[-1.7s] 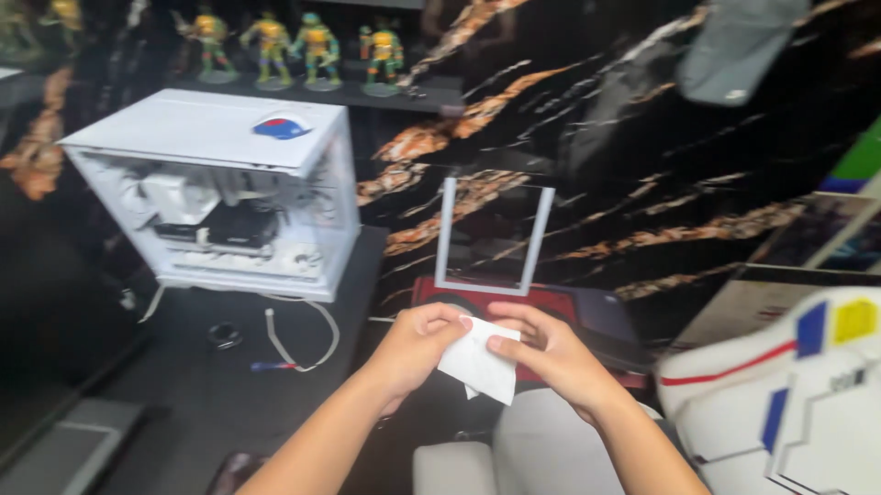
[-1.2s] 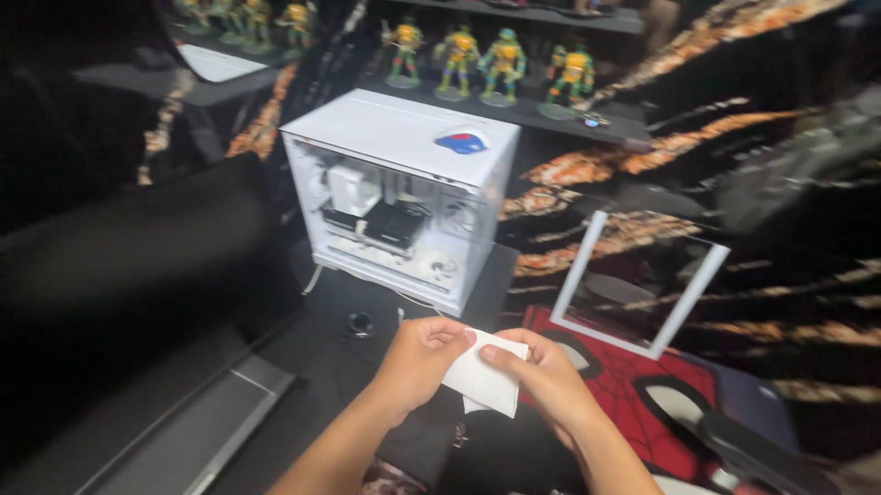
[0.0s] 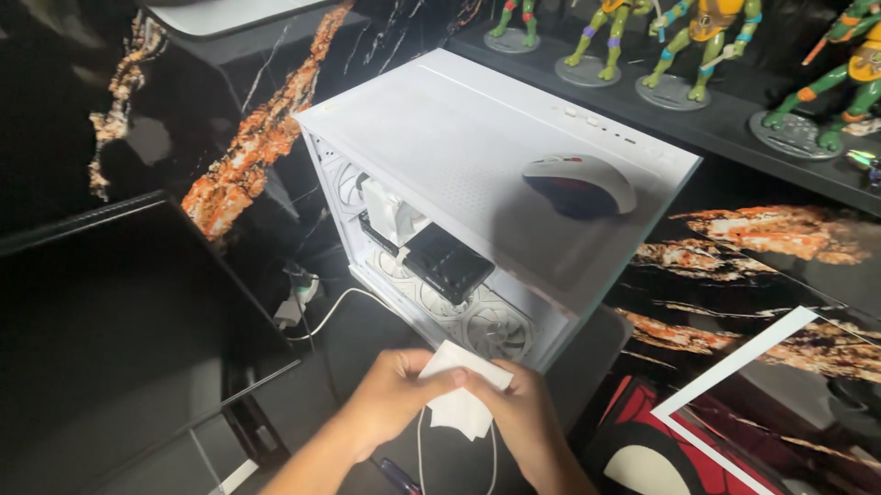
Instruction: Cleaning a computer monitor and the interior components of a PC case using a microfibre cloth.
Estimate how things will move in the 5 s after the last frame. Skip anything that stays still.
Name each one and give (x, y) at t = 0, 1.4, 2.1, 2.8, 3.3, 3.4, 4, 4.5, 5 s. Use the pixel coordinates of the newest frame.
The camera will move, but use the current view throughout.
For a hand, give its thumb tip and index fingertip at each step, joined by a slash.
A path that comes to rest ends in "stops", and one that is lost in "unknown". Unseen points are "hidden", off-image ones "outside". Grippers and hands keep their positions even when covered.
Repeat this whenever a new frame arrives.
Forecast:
white cleaning cloth: (464, 386) (457, 398) (494, 384) (533, 326) (557, 310) (557, 302) (592, 300) (591, 278) (610, 289)
left hand: (459, 373)/(464, 376) (435, 364)/(438, 385) (476, 357)/(481, 368) (518, 302)/(520, 306) (543, 299)/(546, 309) (545, 296)/(537, 303) (558, 287)/(565, 281) (562, 274)/(582, 268) (567, 269)/(588, 272)
right hand: (463, 375)/(458, 380) (471, 392)/(465, 388) (512, 386)/(503, 378) (539, 331)/(534, 321) (590, 326)/(594, 324) (583, 318)/(603, 316) (584, 302)/(591, 299) (593, 284)/(607, 288) (603, 295)/(618, 299)

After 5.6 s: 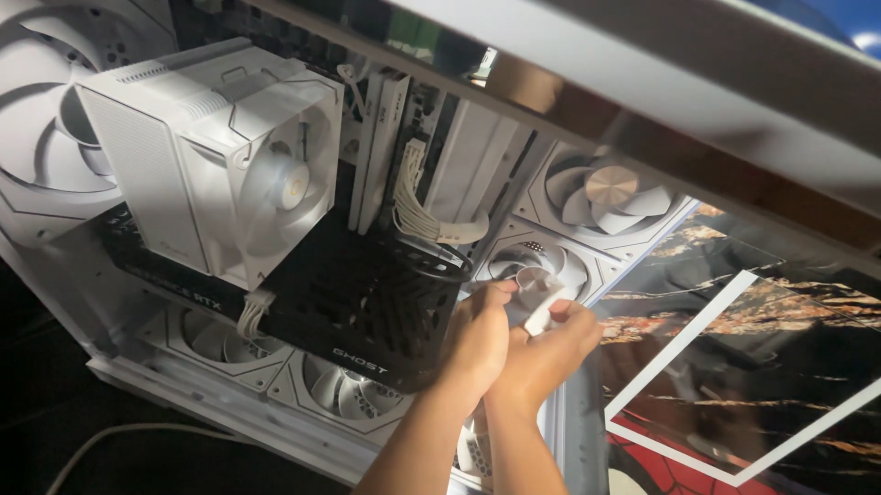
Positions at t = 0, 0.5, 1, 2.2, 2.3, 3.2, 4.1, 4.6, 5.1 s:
white cleaning cloth: (541, 305) (521, 293) (511, 293) (548, 324) (554, 332) (550, 387) (596, 343) (543, 321) (542, 331)
left hand: (497, 291)/(515, 289) (493, 284)/(514, 286) (489, 282)/(510, 309) (487, 290)/(500, 293) (492, 286)/(497, 283) (509, 362)/(518, 354) (513, 346)/(502, 312) (518, 312)/(510, 289) (516, 311)/(508, 304)
right hand: (525, 323)/(557, 309) (514, 318)/(529, 297) (484, 332)/(504, 301) (527, 338)/(535, 324) (526, 352)/(530, 339) (539, 419)/(525, 377) (575, 363)/(590, 377) (536, 328)/(553, 320) (531, 324)/(535, 319)

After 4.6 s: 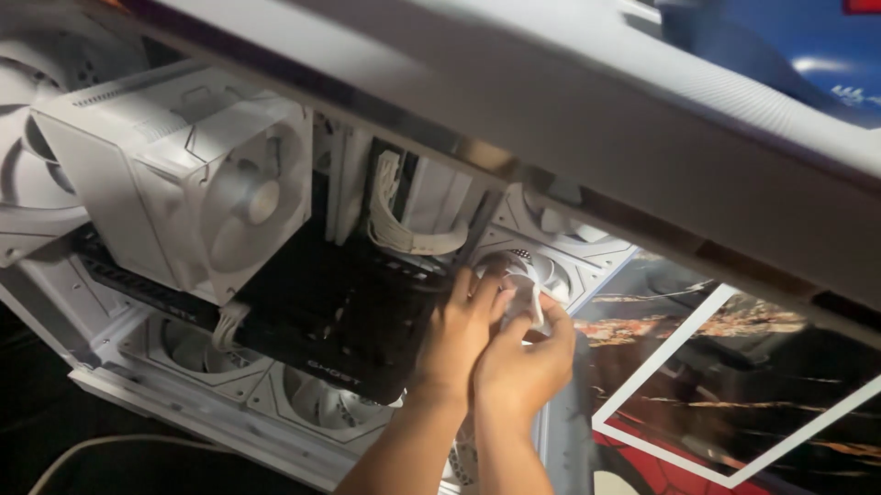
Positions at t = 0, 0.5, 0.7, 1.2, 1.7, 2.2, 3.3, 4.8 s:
white cleaning cloth: (530, 302) (532, 313) (552, 294) (541, 236) (484, 189) hidden (205, 160) (231, 137)
left hand: (507, 295)/(499, 273) (505, 294)/(497, 288) (498, 300)/(497, 283) (460, 346)/(477, 324) (334, 240)/(367, 232) (83, 232)/(190, 230) outside (154, 128)/outside
right hand: (523, 309)/(540, 301) (520, 306)/(525, 301) (555, 294)/(562, 295) (520, 242)/(534, 238) (479, 181)/(503, 181) (352, 70)/(396, 53) (187, 189)/(208, 170) (227, 171)/(229, 141)

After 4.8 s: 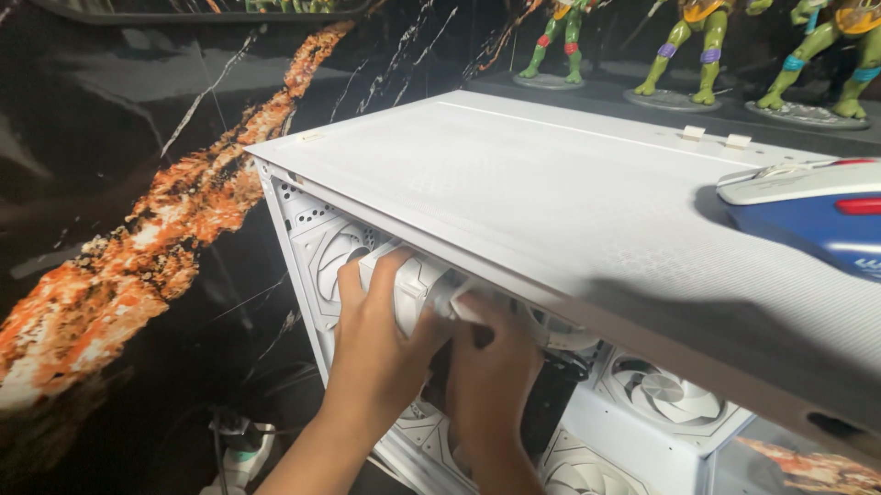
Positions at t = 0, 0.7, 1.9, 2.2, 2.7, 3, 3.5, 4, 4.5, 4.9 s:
white cleaning cloth: (461, 301) (453, 297) (450, 299) (460, 317) (501, 335) (529, 315) (413, 243) (361, 269) (357, 342) (368, 331)
left hand: (433, 312)/(406, 255) (434, 308)/(410, 250) (434, 311)/(406, 256) (434, 311)/(405, 258) (418, 319)/(378, 253) (439, 325)/(355, 253) (425, 319)/(399, 300) (422, 335)/(367, 276) (386, 348)/(375, 308) (334, 369)/(354, 357)
right hand: (459, 323)/(459, 303) (462, 323)/(450, 296) (461, 306)/(465, 281) (481, 302)/(481, 302) (533, 314)/(528, 339) (515, 283)/(512, 309) (436, 276)/(445, 312) (375, 301)/(371, 270) (355, 361)/(342, 321) (387, 356)/(380, 308)

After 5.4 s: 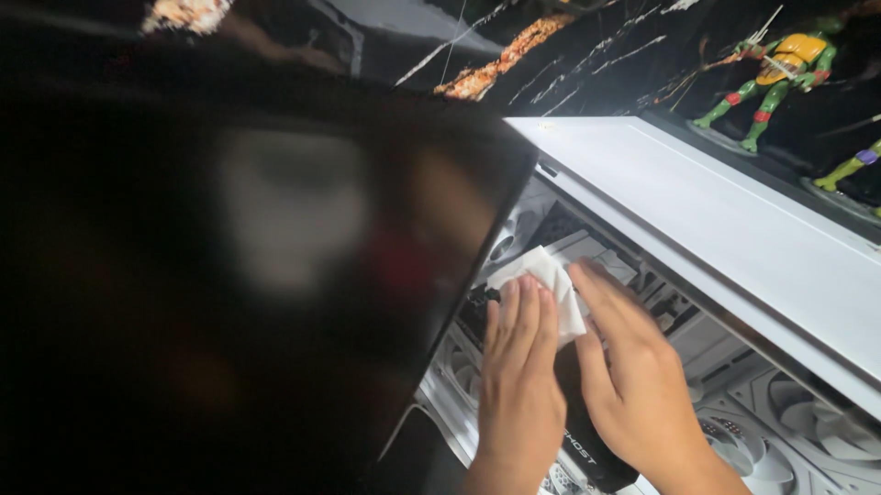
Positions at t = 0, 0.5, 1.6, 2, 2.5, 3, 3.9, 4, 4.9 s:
white cleaning cloth: (538, 286) (525, 292) (494, 333) (494, 329) (518, 359) (561, 315) (582, 319) (574, 315) (532, 321)
left hand: (541, 349)/(540, 291) (526, 356)/(529, 293) (503, 387)/(491, 327) (519, 382)/(500, 326) (528, 410)/(534, 356) (604, 368)/(555, 299) (620, 400)/(584, 329) (616, 386)/(570, 318) (550, 366)/(525, 310)
right hand: (585, 334)/(578, 272) (581, 333)/(564, 274) (621, 346)/(596, 291) (669, 399)/(648, 343) (711, 446)/(669, 392) (690, 454)/(649, 414) (655, 443)/(633, 412) (652, 440)/(632, 411) (608, 379)/(601, 356)

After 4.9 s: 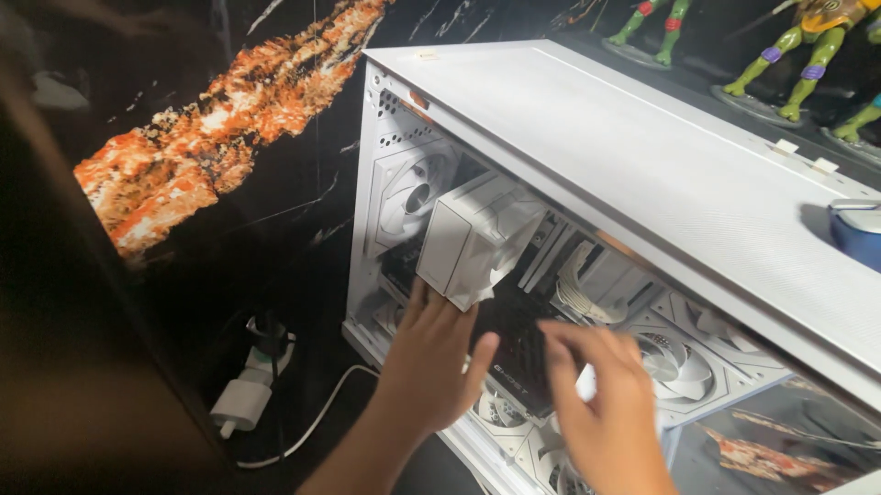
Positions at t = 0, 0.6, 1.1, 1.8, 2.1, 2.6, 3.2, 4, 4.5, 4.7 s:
white cleaning cloth: (480, 296) (435, 311) (436, 319) (430, 338) (427, 340) (512, 400) (596, 407) (604, 411) (621, 397) (606, 422)
left hand: (499, 338)/(474, 285) (437, 335)/(442, 318) (437, 332)/(438, 322) (432, 337)/(432, 332) (434, 336)/(434, 331) (493, 365)/(499, 371) (565, 410)/(573, 327) (540, 392)/(569, 317) (536, 397)/(564, 323) (534, 393)/(562, 323)
right hand: (557, 347)/(552, 325) (509, 317)/(527, 305) (492, 342)/(511, 309) (605, 296)/(571, 308) (583, 412)/(605, 441) (572, 417)/(560, 408) (608, 423)/(615, 409) (631, 411)/(600, 393) (608, 404)/(603, 394) (626, 414)/(618, 406)

